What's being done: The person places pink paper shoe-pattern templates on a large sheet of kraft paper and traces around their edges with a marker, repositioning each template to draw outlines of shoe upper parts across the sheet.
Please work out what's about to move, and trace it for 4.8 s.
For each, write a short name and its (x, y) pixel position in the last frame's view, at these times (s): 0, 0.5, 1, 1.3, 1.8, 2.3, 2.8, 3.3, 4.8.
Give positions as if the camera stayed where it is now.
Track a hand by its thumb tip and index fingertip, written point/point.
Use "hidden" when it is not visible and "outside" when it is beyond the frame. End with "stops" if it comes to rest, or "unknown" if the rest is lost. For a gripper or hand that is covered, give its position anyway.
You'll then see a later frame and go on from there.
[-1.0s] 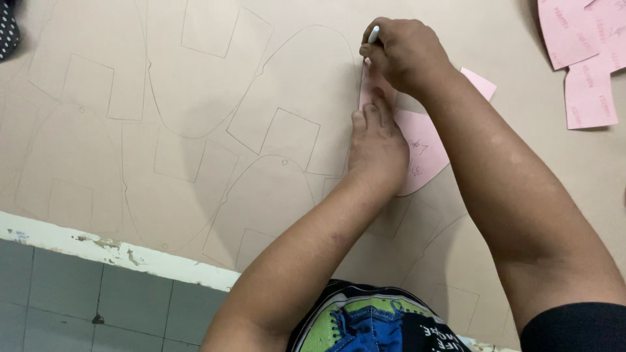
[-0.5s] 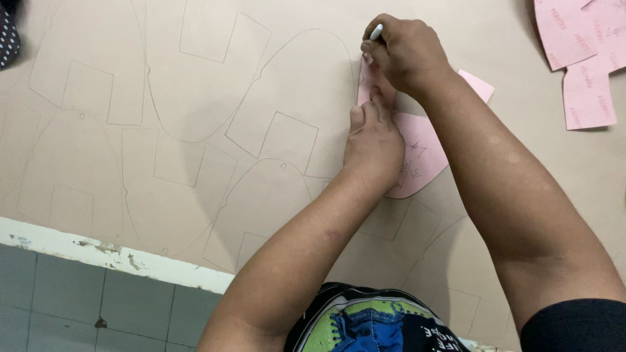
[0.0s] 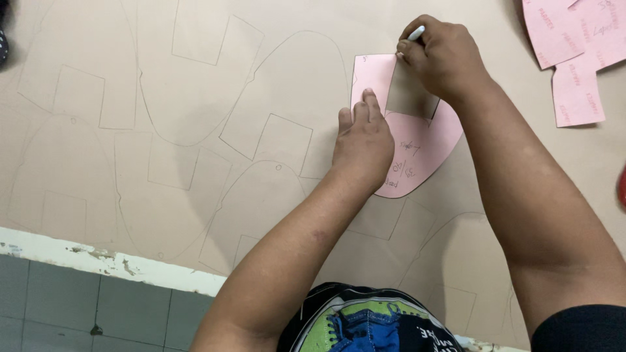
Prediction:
pink U-shaped paper shoe template: (407, 132) (407, 132) (407, 132) (407, 132) (407, 132) (407, 132) (407, 132) (407, 132) (504, 160)
white marker pen: (414, 36) (414, 58) (452, 106) (464, 71) (482, 60) (507, 82) (430, 202) (369, 187) (553, 212)
left hand: (366, 153)/(365, 115) (366, 152)/(367, 113) (374, 153)/(386, 110) (381, 155)/(419, 121) (383, 152)/(417, 120) (376, 154)/(415, 122) (373, 174)/(383, 112) (357, 136)/(371, 109) (422, 198)/(428, 182)
right hand: (401, 46)/(407, 43) (399, 64)/(403, 58) (438, 110)/(443, 109) (449, 78)/(456, 76) (469, 65)/(473, 65) (493, 84)/(497, 84) (420, 198)/(426, 193) (361, 185)/(364, 177) (526, 209)/(542, 201)

